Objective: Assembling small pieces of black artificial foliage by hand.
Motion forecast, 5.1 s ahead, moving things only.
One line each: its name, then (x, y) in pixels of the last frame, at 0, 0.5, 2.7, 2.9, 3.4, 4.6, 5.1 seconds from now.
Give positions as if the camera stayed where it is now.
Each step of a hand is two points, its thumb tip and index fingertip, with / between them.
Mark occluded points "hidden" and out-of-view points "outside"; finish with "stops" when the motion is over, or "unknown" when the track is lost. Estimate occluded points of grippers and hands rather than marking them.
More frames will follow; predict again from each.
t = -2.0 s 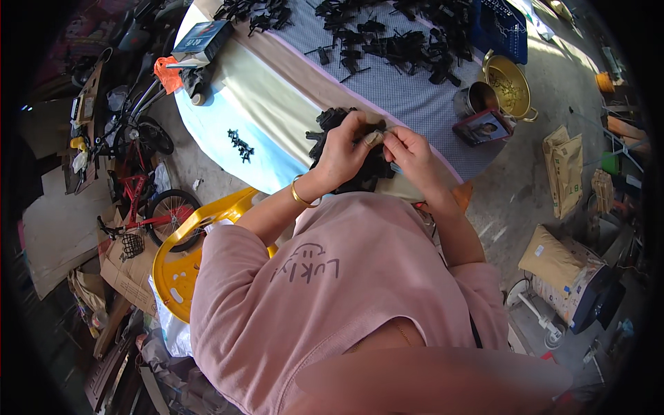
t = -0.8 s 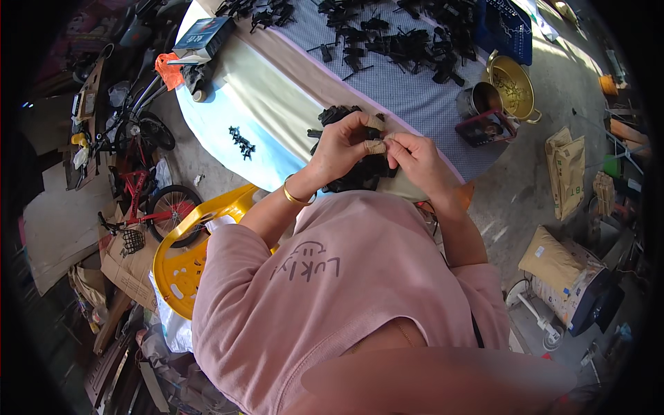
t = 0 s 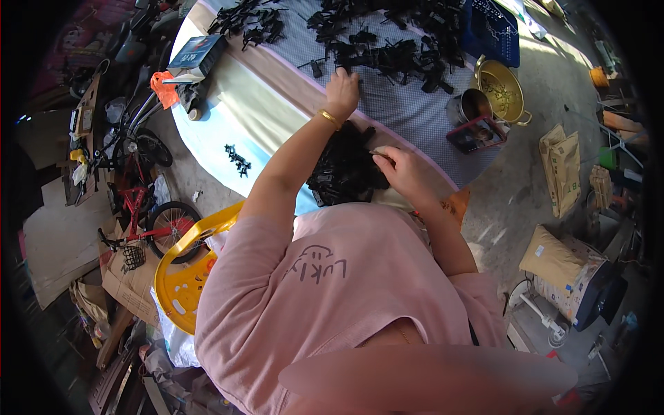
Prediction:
small blue-handled tool: (373, 154) (393, 155) hidden hidden hidden hidden hidden
black foliage piece: (347, 73) (376, 130) (367, 160) (366, 149) (361, 149) hidden hidden
black foliage piece: hidden hidden hidden hidden hidden (364, 148) (358, 135)
left hand: (355, 84)/(354, 81) (365, 130)/(367, 131) (370, 168)/(369, 159) (369, 155)/(367, 144) (363, 153)/(363, 140) (361, 136)/(376, 131) (360, 142)/(359, 126)
right hand: (377, 156)/(378, 149) (387, 128)/(384, 124) (378, 157)/(376, 150) (384, 152)/(380, 152) (374, 150)/(371, 152) (379, 143)/(375, 134) (373, 140)/(367, 138)

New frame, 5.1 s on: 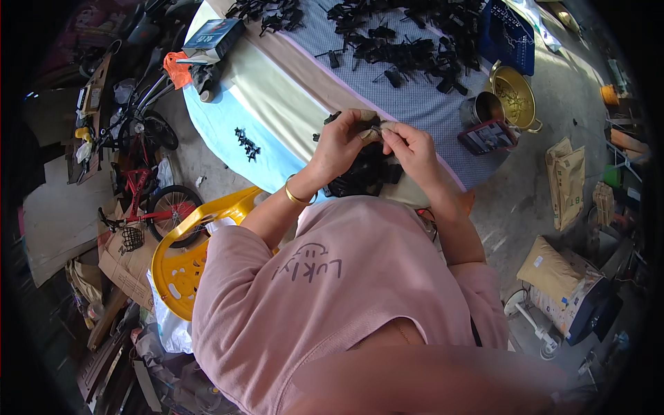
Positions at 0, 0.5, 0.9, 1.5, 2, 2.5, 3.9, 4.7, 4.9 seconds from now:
small blue-handled tool: hidden hidden hidden hidden hidden (389, 103) hidden (390, 133) (413, 135)
black foliage piece: (372, 126) (376, 132) (373, 129) (375, 132) (376, 139) hidden hidden hidden hidden
black foliage piece: hidden hidden hidden hidden hidden hidden (376, 127) (382, 136) (395, 138)
left hand: (374, 133)/(373, 117) (373, 137)/(371, 122) (364, 119)/(378, 114) (380, 146)/(382, 126) (374, 145)/(374, 132) (360, 132)/(361, 112) (382, 138)/(380, 114) (382, 151)/(383, 114) (374, 155)/(384, 120)
right hand: (387, 132)/(381, 130) (381, 139)/(378, 143) (389, 143)/(394, 130) (387, 140)/(383, 143) (382, 141)/(378, 148) (385, 106)/(383, 108) (388, 132)/(383, 134) (382, 140)/(388, 132) (401, 142)/(401, 133)

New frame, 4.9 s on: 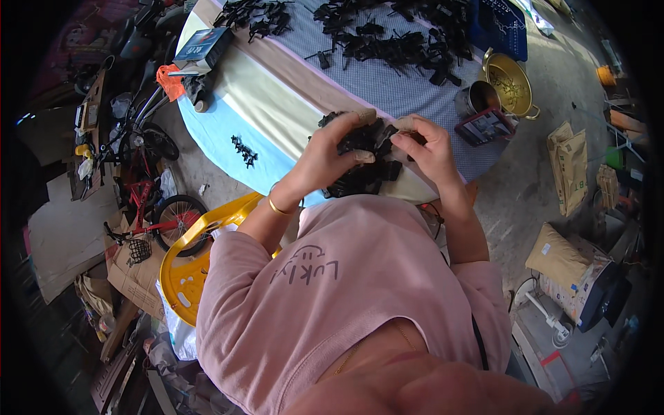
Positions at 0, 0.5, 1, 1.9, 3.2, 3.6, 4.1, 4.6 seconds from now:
small blue-handled tool: (406, 131) (392, 142) (388, 144) (381, 146) hidden hidden hidden hidden
black foliage piece: (388, 135) (377, 147) (371, 135) hidden hidden hidden hidden hidden
black foliage piece: (324, 59) (324, 59) (324, 59) (323, 53) (373, 131) (370, 135) (391, 147) (379, 149)
left hand: (368, 154)/(375, 118) (376, 163)/(371, 151) (371, 145)/(371, 126) (320, 67)/(329, 59) (377, 141)/(378, 122) (374, 143)/(373, 117) (368, 172)/(380, 124) (378, 159)/(375, 151)
right hand: (394, 139)/(393, 130) (383, 153)/(378, 143) (384, 142)/(381, 144) (378, 150)/(380, 144) (388, 137)/(383, 142) (387, 138)/(381, 141) (397, 151)/(394, 142) (389, 145)/(383, 139)

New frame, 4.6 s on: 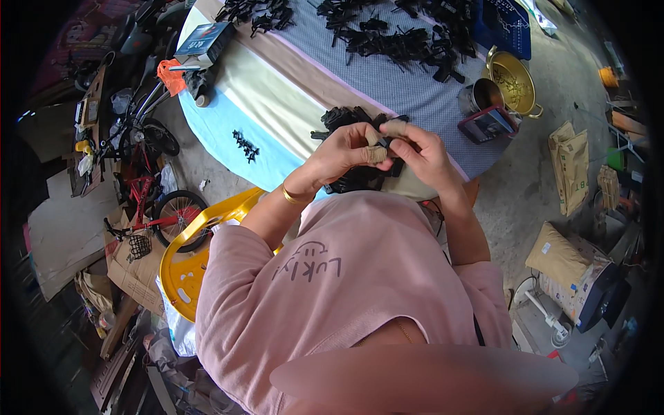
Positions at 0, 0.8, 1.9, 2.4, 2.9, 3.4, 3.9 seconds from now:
black foliage piece: (385, 144) (373, 132) hidden hidden hidden hidden hidden
black foliage piece: hidden hidden (382, 80) (381, 133) (378, 123) (375, 130) (371, 128)
left hand: (382, 155)/(379, 147) (373, 139)/(372, 124) (379, 82)/(386, 78) (371, 140)/(382, 126) (372, 133)/(370, 120) (372, 135)/(373, 121) (363, 118)/(375, 113)
right hand: (393, 141)/(387, 135) (384, 137)/(381, 141) (412, 111)/(407, 108) (390, 131)/(385, 121) (389, 132)/(386, 129) (385, 135)/(383, 142) (388, 141)/(392, 129)

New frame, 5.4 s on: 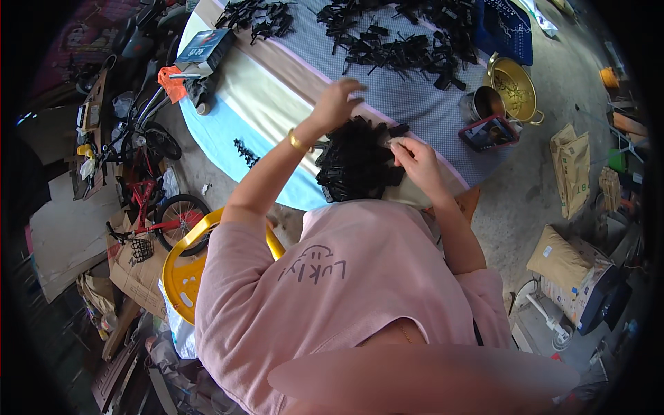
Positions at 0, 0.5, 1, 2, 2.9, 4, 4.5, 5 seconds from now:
small blue-handled tool: hidden hidden (405, 130) hidden hidden hidden (403, 152) hidden
black foliage piece: hidden (362, 77) (391, 137) (377, 136) (374, 142) hidden hidden hidden
black foliage piece: hidden hidden hidden hidden hidden (366, 54) (378, 101) (383, 138)
left hand: (360, 102)/(366, 87) (367, 84)/(364, 71) (394, 152)/(394, 125) (376, 144)/(377, 129) (381, 155)/(380, 135) (372, 70)/(376, 62) (365, 96)/(370, 100) (378, 145)/(380, 138)
right hand: (394, 147)/(390, 145) (388, 152)/(392, 140) (392, 133)/(398, 123) (383, 146)/(379, 150) (389, 147)/(384, 149) (393, 151)/(390, 147) (401, 117)/(395, 113) (391, 137)/(385, 127)

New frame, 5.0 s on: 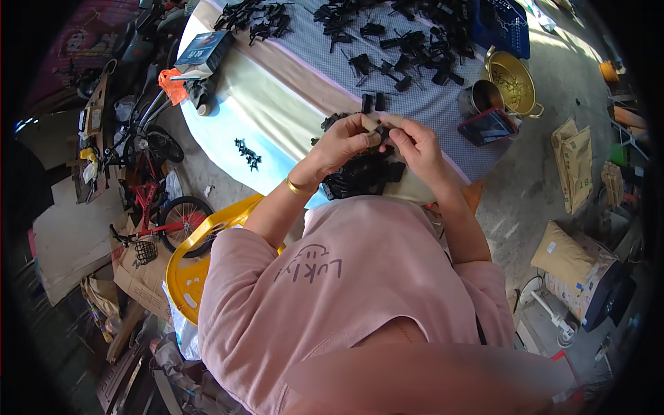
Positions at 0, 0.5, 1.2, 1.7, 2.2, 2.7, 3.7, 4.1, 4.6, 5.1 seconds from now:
small blue-handled tool: hidden hidden (400, 178) (407, 144) hidden hidden hidden (391, 142) hidden hidden
black foliage piece: hidden hidden hidden hidden hidden hidden (388, 122) (379, 148) (377, 139) (372, 143)
left hand: (378, 140)/(380, 134) (380, 139)/(381, 121) (377, 139)/(378, 125) (382, 144)/(391, 132) (386, 150)/(385, 130) (377, 150)/(379, 139) (381, 120)/(386, 115) (379, 168)/(387, 137) (384, 157)/(386, 128) (376, 154)/(376, 135)
right hand: (391, 132)/(384, 122) (400, 133)/(396, 136) (389, 139)/(386, 150) (391, 150)/(398, 140) (394, 144)/(388, 144) (385, 147)/(379, 148) (393, 128)/(399, 117) (384, 149)/(381, 140) (390, 146)/(384, 142) (385, 150)/(379, 151)

